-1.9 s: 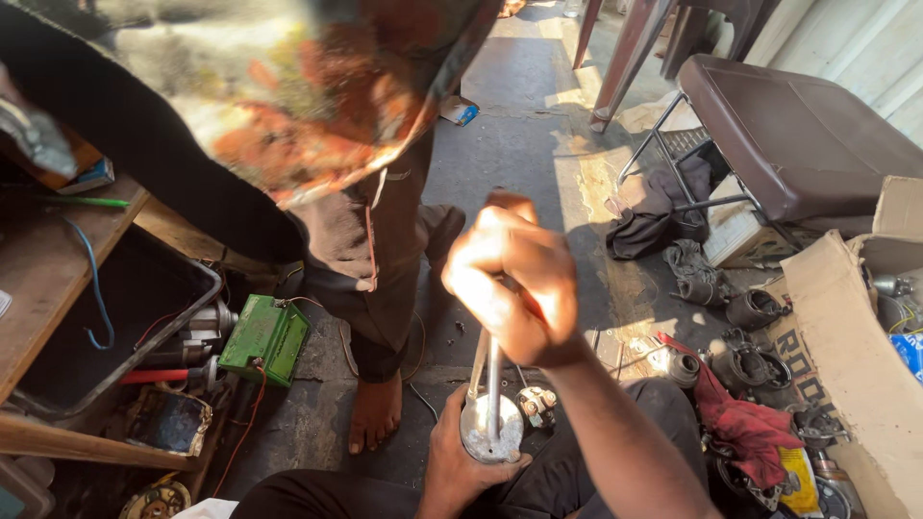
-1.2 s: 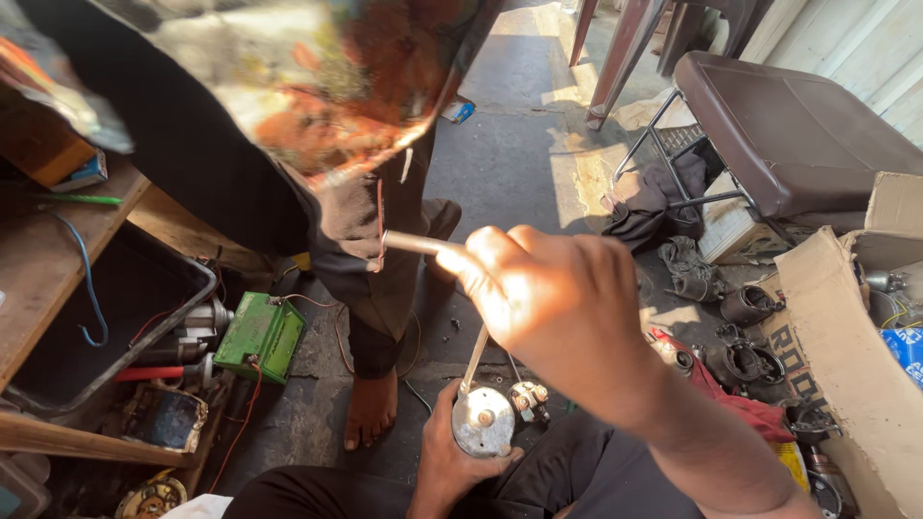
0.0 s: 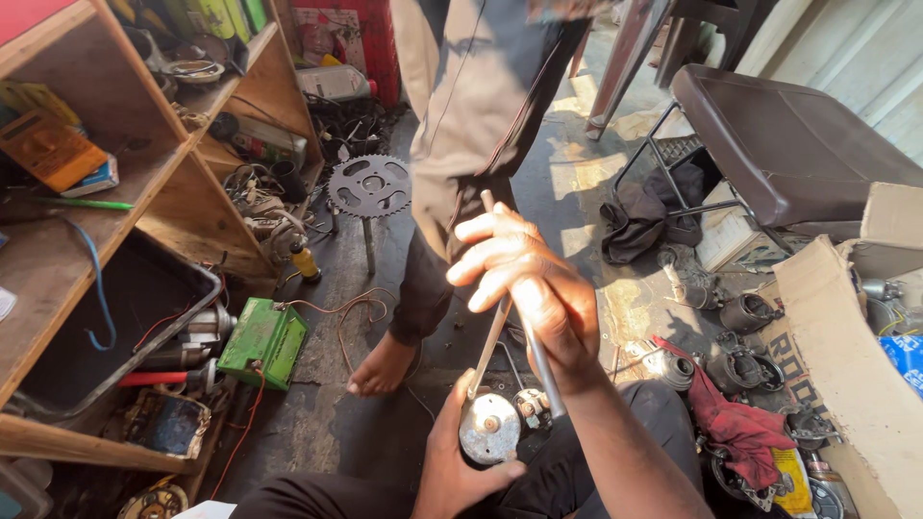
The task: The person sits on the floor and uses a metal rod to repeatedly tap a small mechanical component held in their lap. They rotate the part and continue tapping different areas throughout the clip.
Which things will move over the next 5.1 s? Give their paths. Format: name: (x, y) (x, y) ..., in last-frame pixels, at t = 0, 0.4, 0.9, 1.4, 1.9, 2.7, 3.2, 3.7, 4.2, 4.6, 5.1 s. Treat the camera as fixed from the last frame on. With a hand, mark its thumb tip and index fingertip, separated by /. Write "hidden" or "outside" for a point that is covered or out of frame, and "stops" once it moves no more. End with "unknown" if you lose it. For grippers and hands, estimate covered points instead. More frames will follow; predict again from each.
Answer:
metal T-handle socket wrench: (509, 303) (539, 303) (553, 295) (509, 296) (514, 321) (529, 308) (547, 287) (528, 307) (513, 286) (539, 301) (518, 306)
left hand: (518, 461)/(469, 378) (479, 402)/(481, 393) (481, 402)/(483, 392) (531, 467)/(485, 385) (521, 458)/(477, 386) (533, 439)/(470, 381) stops
right hand: (525, 286)/(489, 303) outside outside/(817, 483) (500, 210)/(522, 245) (480, 285)/(492, 259) (490, 283)/(529, 268) (561, 278)/(505, 247) (540, 347)/(555, 256) (506, 272)/(482, 238) (579, 272)/(525, 248) (517, 308)/(513, 271)

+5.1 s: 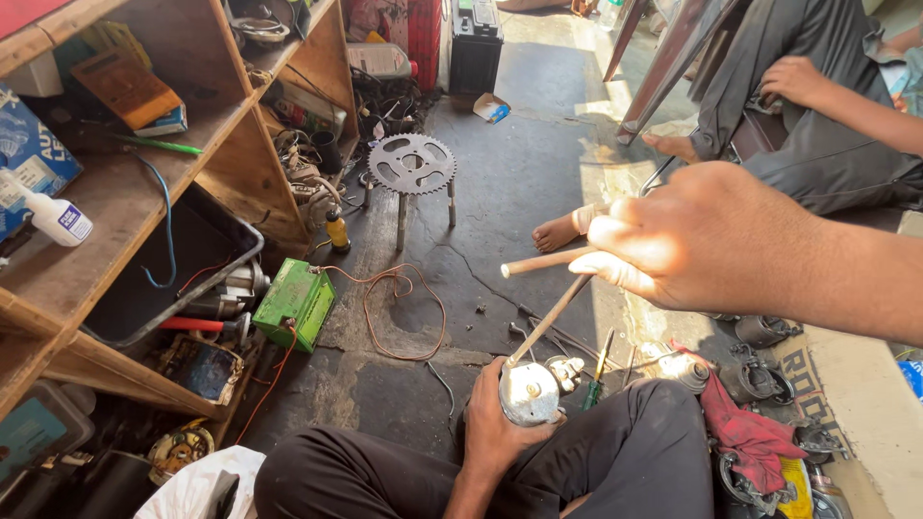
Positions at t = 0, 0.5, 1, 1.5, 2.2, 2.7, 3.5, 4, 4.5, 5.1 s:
metal T-handle socket wrench: (586, 277) (588, 273) (582, 297) (579, 288) (596, 277) (589, 278) (596, 300) (631, 289) (605, 269) (615, 305)
cylindrical starter motor with silver end cap: (529, 395) (529, 394) (529, 396) (531, 396) (531, 393) (530, 394) (531, 396) (530, 396) (524, 400) (542, 412)
left hand: (561, 419)/(505, 357) (560, 423)/(506, 356) (560, 424)/(509, 357) (559, 422)/(511, 359) (551, 420)/(510, 355) (565, 424)/(512, 355) (552, 425)/(513, 358) (557, 430)/(515, 353) (550, 428)/(512, 359) (565, 439)/(523, 367)
right hand: (587, 277)/(582, 245) (625, 253)/(569, 241) (587, 333)/(600, 248) (554, 276)/(576, 249) (632, 251)/(595, 241) (583, 283)/(611, 269) (589, 276)/(623, 277) (619, 320)/(617, 265) (549, 226)/(598, 242) (578, 216)/(636, 253)

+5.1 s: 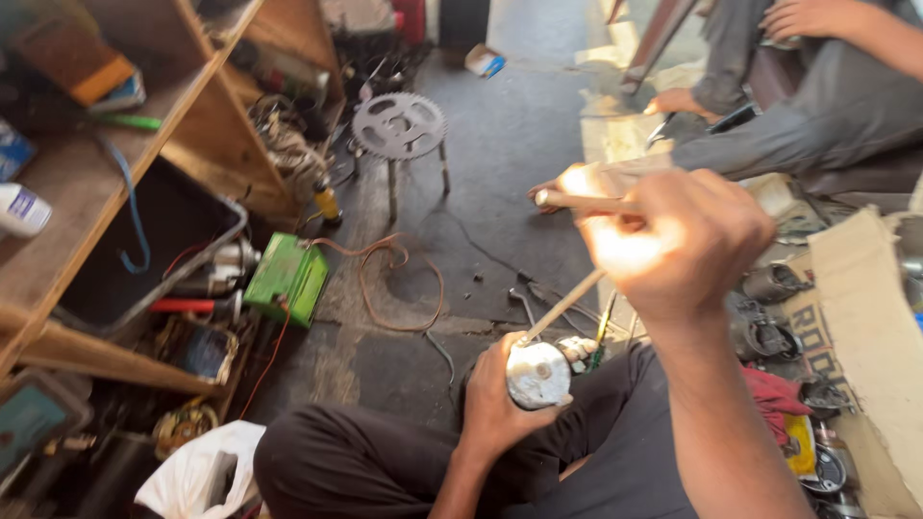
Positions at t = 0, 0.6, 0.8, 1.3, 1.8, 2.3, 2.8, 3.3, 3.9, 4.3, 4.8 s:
metal T-handle socket wrench: (600, 271) (630, 303) (617, 293) (614, 247) (586, 253) (570, 259) (594, 242) (591, 276) (575, 271) (594, 256) (589, 256)
right hand: (559, 177)/(622, 215) (597, 268)/(657, 273) (590, 253)/(642, 255) (592, 243)/(595, 229) (560, 266)/(589, 213) (549, 207)/(579, 205) (592, 224)/(602, 189) (664, 250)/(591, 263) (581, 275)/(602, 260) (624, 303)/(569, 241) (580, 264)/(623, 216)

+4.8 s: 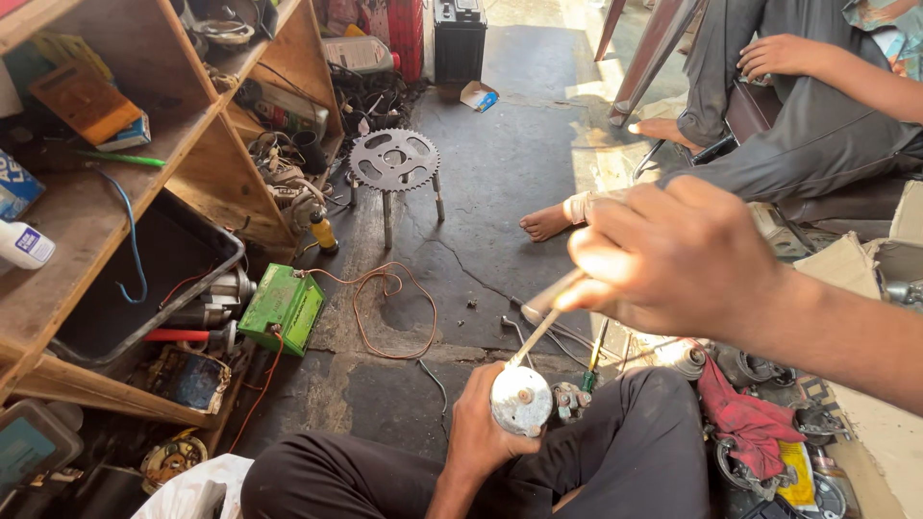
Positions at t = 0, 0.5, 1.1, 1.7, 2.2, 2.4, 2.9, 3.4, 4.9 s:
metal T-handle socket wrench: (568, 293) (577, 283) (579, 301) (566, 288) (586, 275) (586, 288) (581, 298) (562, 289) (572, 306)
right hand: (559, 300)/(599, 254) (572, 278)/(543, 228) (618, 306)/(616, 275) (514, 338)/(550, 282) (562, 314)/(592, 255) (549, 272)/(597, 270) (620, 360)/(575, 276) (518, 243)/(564, 234) (564, 309)/(598, 291)

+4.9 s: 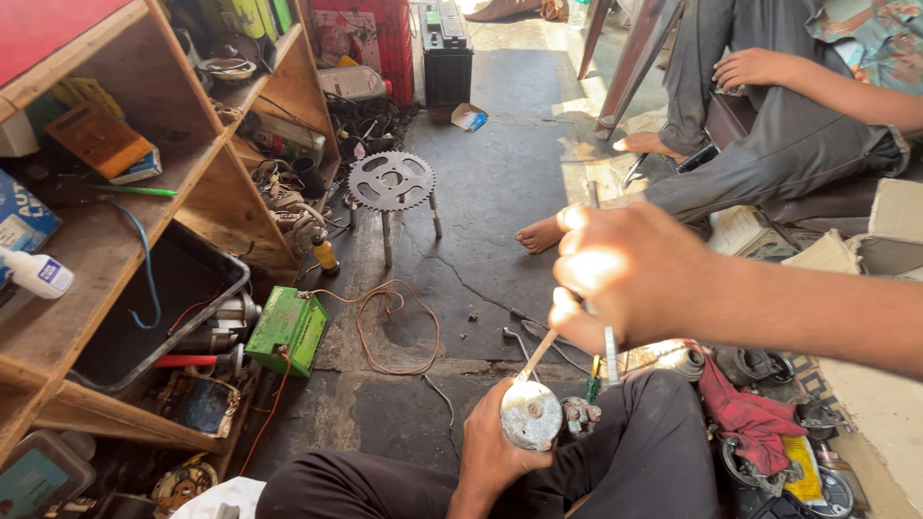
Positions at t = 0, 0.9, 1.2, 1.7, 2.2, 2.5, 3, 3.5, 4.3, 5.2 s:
metal T-handle socket wrench: (574, 308) (671, 417) (664, 418) (658, 409) (625, 402) (623, 392) (617, 365) (630, 365) (648, 349) (656, 362)
left hand: (549, 446)/(519, 380) (552, 460)/(548, 428) (559, 453)/(554, 425) (564, 454)/(554, 427) (562, 450)/(547, 427) (557, 441)/(520, 372) stops
right hand: (567, 311)/(598, 293) (658, 422)/(707, 402) (650, 449)/(684, 419) (645, 438)/(678, 406) (656, 403)/(603, 368) (612, 444)/(635, 379) (653, 447)/(588, 344) (650, 381)/(606, 329) (685, 386)/(630, 326) (638, 360)/(604, 328)

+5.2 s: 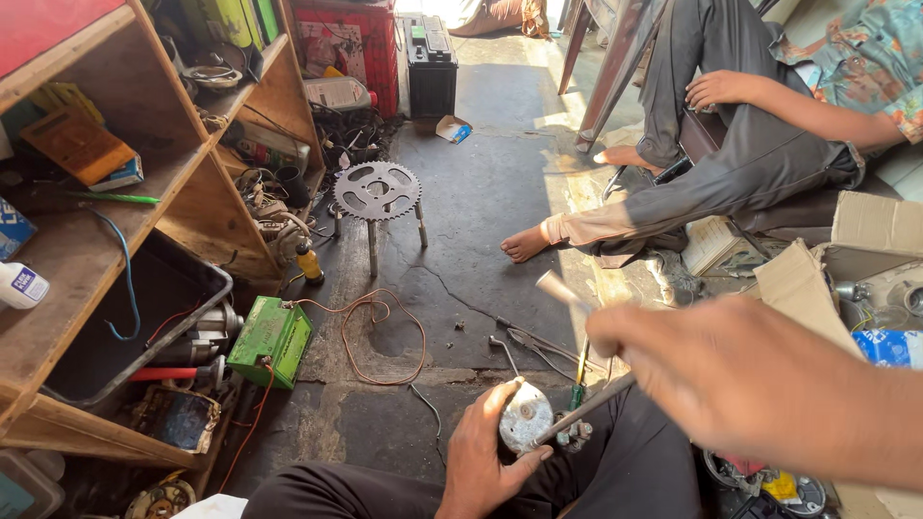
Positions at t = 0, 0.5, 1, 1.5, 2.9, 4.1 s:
metal T-handle socket wrench: (642, 372) (645, 372) (627, 370) (628, 387) (623, 372) (631, 357)
right hand: (625, 369)/(591, 339) (683, 400)/(627, 347) (683, 386)/(600, 361) (660, 418)/(685, 370) (698, 389)/(612, 364) (678, 363)/(572, 331)

